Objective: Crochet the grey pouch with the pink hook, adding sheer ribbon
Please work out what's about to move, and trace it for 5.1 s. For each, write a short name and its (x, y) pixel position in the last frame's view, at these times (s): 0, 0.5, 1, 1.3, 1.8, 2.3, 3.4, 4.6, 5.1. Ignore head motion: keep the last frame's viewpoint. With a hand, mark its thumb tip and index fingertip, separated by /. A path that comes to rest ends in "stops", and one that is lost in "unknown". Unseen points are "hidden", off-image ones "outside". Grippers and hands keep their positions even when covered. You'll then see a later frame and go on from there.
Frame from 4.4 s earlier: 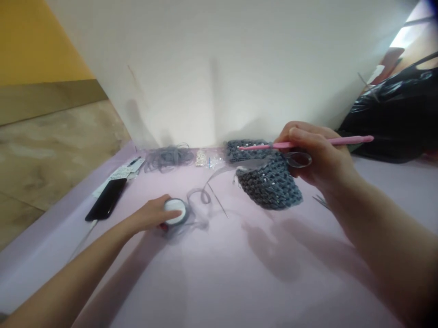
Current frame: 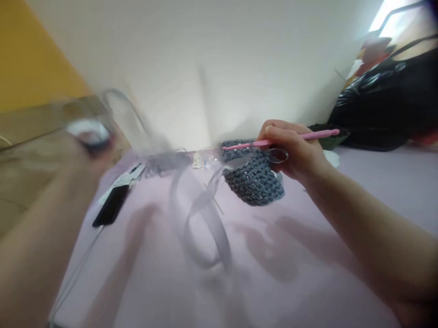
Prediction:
pink crochet hook: (282, 140) (290, 139) (280, 144) (278, 145) (278, 146) (281, 144) (273, 146) (291, 170) (257, 187)
grey crocheted pouch in progress: (255, 180) (258, 185) (253, 183) (251, 182) (251, 185) (252, 183) (248, 185) (286, 233) (249, 228)
small grey ribbon spool: hidden hidden (174, 200) (175, 200) (180, 195) hidden (169, 177) (160, 184) (160, 184)
sheer grey ribbon strand: hidden hidden (199, 207) (195, 206) (203, 202) hidden (198, 200) (201, 219) (198, 233)
right hand: (262, 133)/(274, 150) (266, 128)/(280, 147) (258, 137)/(272, 152) (257, 139)/(268, 152) (257, 137)/(265, 154) (259, 135)/(268, 152) (255, 137)/(263, 155) (281, 155)/(285, 175) (240, 181)/(255, 193)

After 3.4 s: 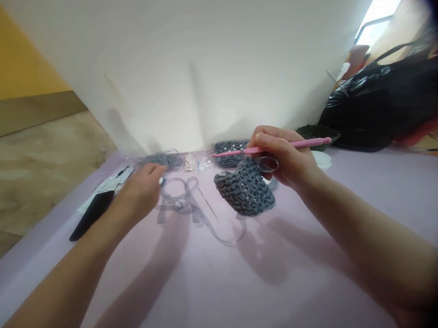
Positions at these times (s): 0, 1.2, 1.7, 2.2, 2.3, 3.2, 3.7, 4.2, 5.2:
pink crochet hook: (272, 148) (295, 177) (256, 194) (248, 194) (250, 193) (246, 187) (249, 188) (239, 190) (222, 207)
grey crocheted pouch in progress: (245, 190) (291, 251) (248, 241) (242, 237) (242, 237) (238, 229) (229, 229) (219, 218) (207, 231)
sheer grey ribbon strand: (192, 205) (194, 227) (191, 245) (198, 251) (199, 249) (183, 245) (189, 197) (190, 193) (170, 201)
left hand: (164, 185)/(172, 177) (212, 182)/(224, 200) (179, 196)/(199, 202) (185, 178)/(217, 186) (180, 178)/(211, 184) (109, 221)/(152, 209) (190, 215)/(213, 194) (194, 202)/(196, 203) (196, 215)/(190, 187)
right hand: (252, 138)/(261, 158) (285, 161)/(287, 182) (237, 188)/(253, 200) (231, 189)/(247, 200) (231, 188)/(247, 200) (230, 179)/(244, 193) (224, 180)/(238, 195) (224, 180)/(232, 194) (212, 199)/(217, 212)

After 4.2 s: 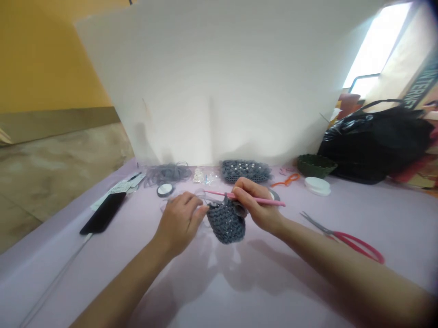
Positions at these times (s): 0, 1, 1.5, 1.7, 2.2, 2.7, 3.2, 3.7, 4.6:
pink crochet hook: (245, 198) (228, 216) (226, 216) (226, 217) (225, 218) (224, 222) (224, 215) (223, 223) (224, 222)
grey crocheted pouch in progress: (227, 221) (212, 237) (202, 239) (201, 238) (205, 241) (202, 242) (204, 238) (201, 244) (203, 241)
sheer grey ribbon strand: (201, 199) (179, 206) (178, 206) (178, 207) (180, 205) (177, 205) stops
left hand: (204, 206)/(205, 209) (203, 219)/(198, 195) (206, 226)/(199, 195) (205, 226)/(198, 196) (191, 206)/(191, 198) (191, 203)/(193, 196) (191, 202)/(198, 199) (184, 200)/(202, 206) (209, 232)/(207, 205)
right hand: (233, 188)/(239, 201) (219, 207)/(223, 220) (219, 208)/(220, 221) (218, 209)/(219, 221) (218, 209)/(218, 222) (217, 213)/(216, 225) (220, 206)/(217, 219) (217, 217)/(216, 225) (216, 217)/(216, 224)

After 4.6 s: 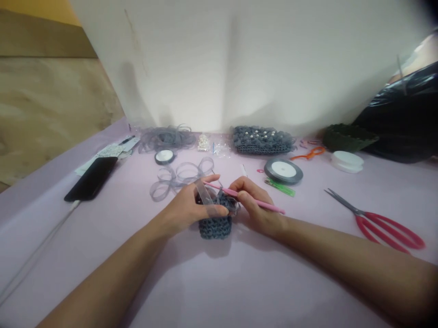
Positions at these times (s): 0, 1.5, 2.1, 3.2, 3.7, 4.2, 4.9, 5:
pink crochet hook: (244, 197) (244, 199) (250, 207) (233, 218) (238, 220) (243, 214) (257, 211) (259, 207)
grey crocheted pouch in progress: (216, 217) (211, 216) (208, 221) (210, 214) (210, 228) (202, 216) stops
left hand: (226, 207)/(219, 176) (224, 211)/(220, 175) (215, 214)/(219, 181) (215, 200)/(208, 175) (223, 221)/(231, 193) (216, 210)/(216, 183) (209, 211)/(220, 194) (209, 213)/(220, 196)
right hand: (235, 190)/(232, 198) (243, 188)/(225, 198) (234, 201)/(220, 214) (218, 209)/(221, 212) (228, 219)/(229, 223) (230, 210)/(234, 213) (239, 209)/(228, 213) (239, 205)/(230, 210)

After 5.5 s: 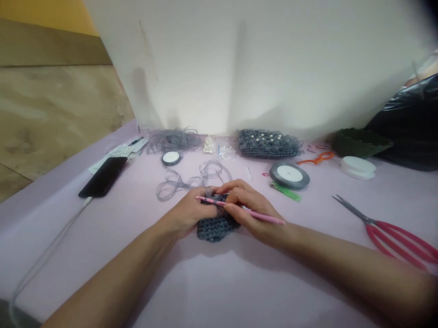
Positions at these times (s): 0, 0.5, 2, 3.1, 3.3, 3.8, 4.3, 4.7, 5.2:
pink crochet hook: (240, 210) (248, 205) (258, 205) (263, 197) (242, 205) (248, 195) (247, 196) (247, 194) (251, 188)
grey crocheted pouch in progress: (217, 220) (219, 215) (212, 218) (203, 234) (212, 231) (221, 217) (221, 211) (219, 210) (219, 205)
left hand: (232, 215)/(237, 197) (226, 212)/(221, 174) (217, 205)/(228, 187) (205, 223)/(207, 220) (213, 225)/(219, 221) (224, 211)/(229, 205) (227, 204)/(227, 193) (231, 206)/(229, 192) (216, 190)/(220, 179)
right hand: (228, 206)/(231, 217) (234, 197)/(239, 215) (243, 204)/(242, 204) (247, 197)/(248, 209) (236, 200)/(244, 220) (230, 189)/(237, 203) (231, 187)/(234, 201) (234, 185)/(234, 197) (240, 181)/(239, 193)

